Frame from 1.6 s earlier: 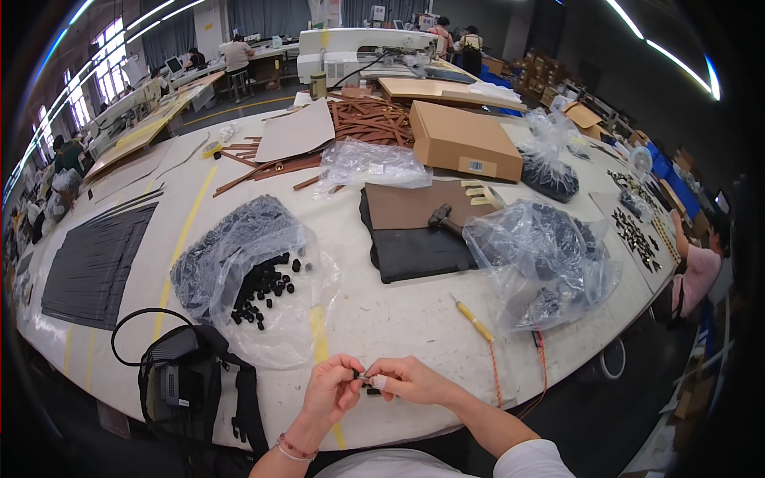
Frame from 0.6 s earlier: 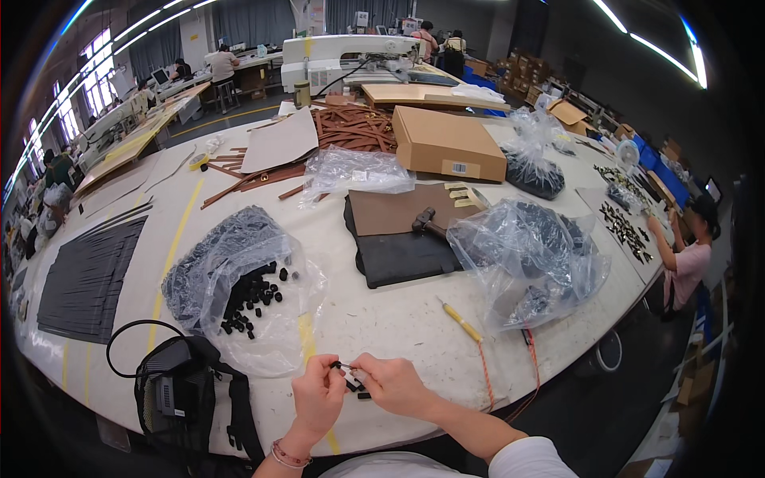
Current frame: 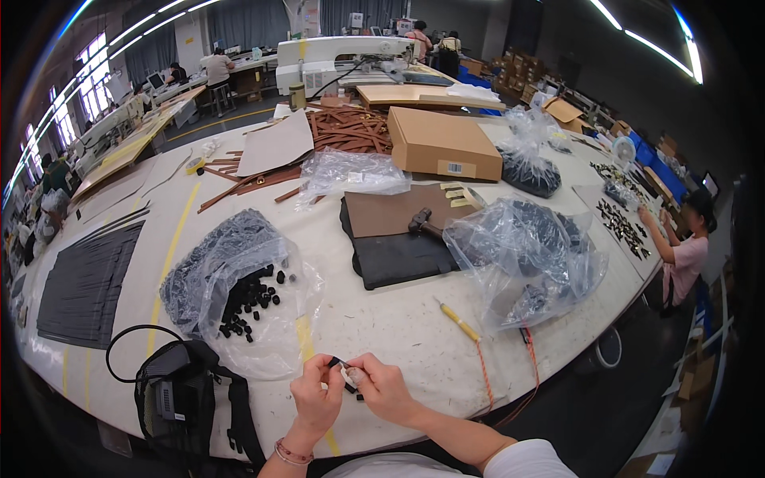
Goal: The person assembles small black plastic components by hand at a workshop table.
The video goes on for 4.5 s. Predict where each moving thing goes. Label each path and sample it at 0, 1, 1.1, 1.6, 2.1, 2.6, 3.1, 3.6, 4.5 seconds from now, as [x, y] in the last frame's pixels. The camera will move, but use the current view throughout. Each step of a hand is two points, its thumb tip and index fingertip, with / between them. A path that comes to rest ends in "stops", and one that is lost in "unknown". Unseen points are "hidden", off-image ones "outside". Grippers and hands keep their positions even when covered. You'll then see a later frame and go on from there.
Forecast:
small metal thread snips: [349, 368] [393, 368] [389, 367] [384, 347] [374, 350] [363, 348] [361, 351] [355, 350] [353, 350]
small black loop piece: hidden hidden hidden hidden [363, 359] [354, 359] [350, 358] [344, 356] [346, 353]
left hand: [335, 366]/[328, 359] [354, 383]/[335, 365] [367, 396]/[345, 370] [390, 385]/[368, 346] [358, 361]/[359, 357] [354, 359]/[358, 359] [346, 360]/[347, 363] [339, 356]/[349, 357] [342, 359]/[339, 361]
right hand: [352, 369]/[351, 367] [394, 374]/[394, 363] [391, 375]/[392, 364] [388, 356]/[391, 352] [368, 363]/[368, 355] [361, 363]/[359, 355] [357, 366]/[350, 359] [351, 359]/[346, 353] [354, 360]/[352, 352]

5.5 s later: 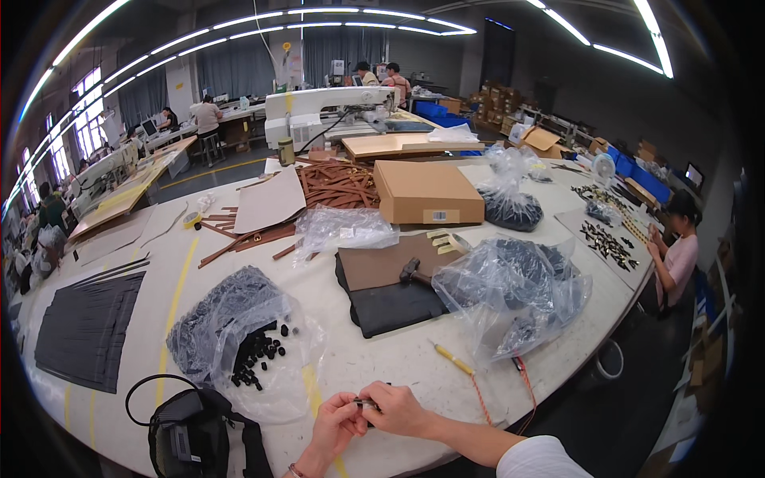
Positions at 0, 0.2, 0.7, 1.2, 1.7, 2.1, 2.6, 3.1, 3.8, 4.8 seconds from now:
small metal thread snips: [368, 404] [370, 390] [371, 400] [357, 400] [363, 399] [364, 405] [366, 405] [358, 391] [395, 385] [383, 379]
small black loop piece: [357, 402] [363, 406] [367, 418] [349, 404] [350, 396] [352, 402] [356, 403] [347, 388] hidden hidden
left hand: [352, 405]/[357, 403] [356, 410]/[359, 408] [364, 415]/[365, 419] [348, 405]/[349, 402] [344, 398]/[352, 392] [346, 402]/[354, 395] [351, 404]/[358, 399] [347, 396]/[341, 391] [283, 380]/[274, 372] [364, 390]/[369, 388]
right hand: [366, 405]/[365, 397] [367, 402]/[365, 397] [374, 418]/[375, 417] [356, 406]/[356, 401] [371, 401]/[363, 403] [369, 406]/[367, 408] [374, 404]/[373, 405] [361, 393]/[363, 390] [393, 391]/[391, 381] [380, 395]/[382, 392]

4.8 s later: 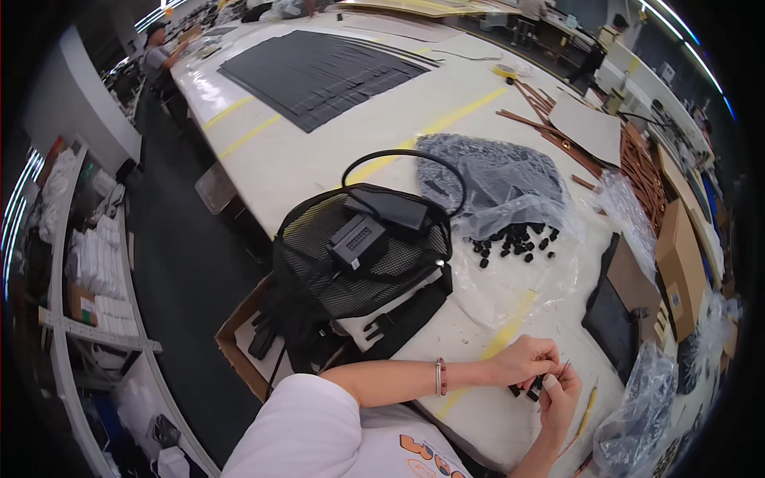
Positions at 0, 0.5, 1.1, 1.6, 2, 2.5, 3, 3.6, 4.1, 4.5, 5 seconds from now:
small metal thread snips: [562, 369] [564, 360] [568, 356] hidden hidden hidden [588, 366] [583, 365] [579, 364] [577, 364] [557, 369]
left hand: [550, 363]/[551, 365] [548, 352]/[548, 354] [550, 357]/[545, 354] [582, 362]/[577, 360] [588, 356]/[578, 360] [586, 362]/[574, 365] [565, 371]/[561, 372] [567, 381]/[565, 377] [563, 364]/[565, 366] [557, 365]/[554, 364] [554, 354]/[559, 357]
right hand: [545, 376]/[548, 376] [555, 365]/[553, 365] [557, 358]/[556, 365] [590, 363]/[595, 360] [590, 357]/[595, 354] [592, 356]/[591, 361] [585, 367]/[580, 362] [576, 376]/[579, 377] [573, 362]/[572, 360] [563, 366]/[564, 373] [561, 373]/[552, 367]

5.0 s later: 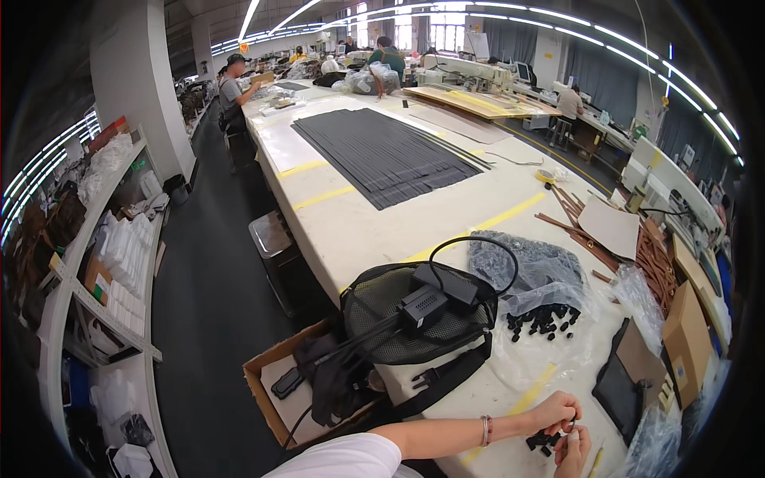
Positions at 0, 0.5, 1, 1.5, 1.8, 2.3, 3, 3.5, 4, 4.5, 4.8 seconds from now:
small metal thread snips: [573, 428] [562, 439] [548, 453] [540, 462] [541, 461] [554, 440] [549, 441] [546, 450] [542, 449] [563, 437] [557, 447]
small black loop piece: [571, 418] [561, 430] [547, 445] [539, 453] [536, 454] [555, 430] [551, 430] [542, 442] [540, 441] hidden hidden
left hand: [571, 414]/[575, 417] [557, 426]/[564, 430] [543, 442]/[553, 444] [536, 449]/[545, 453] [535, 448]/[541, 454] [546, 438]/[551, 429] [547, 424]/[546, 426] [540, 438]/[542, 439] [540, 428]/[541, 423] [536, 418]/[539, 418] [537, 442]/[541, 435]
right hand: [576, 431]/[568, 427] [562, 444]/[554, 444] [552, 460]/[544, 457] [543, 467]/[536, 464] [541, 466]/[536, 462] [555, 445]/[559, 441] [547, 448]/[555, 439] [542, 452]/[542, 452] [545, 454]/[545, 451] [562, 443]/[566, 441] [553, 452]/[555, 449]

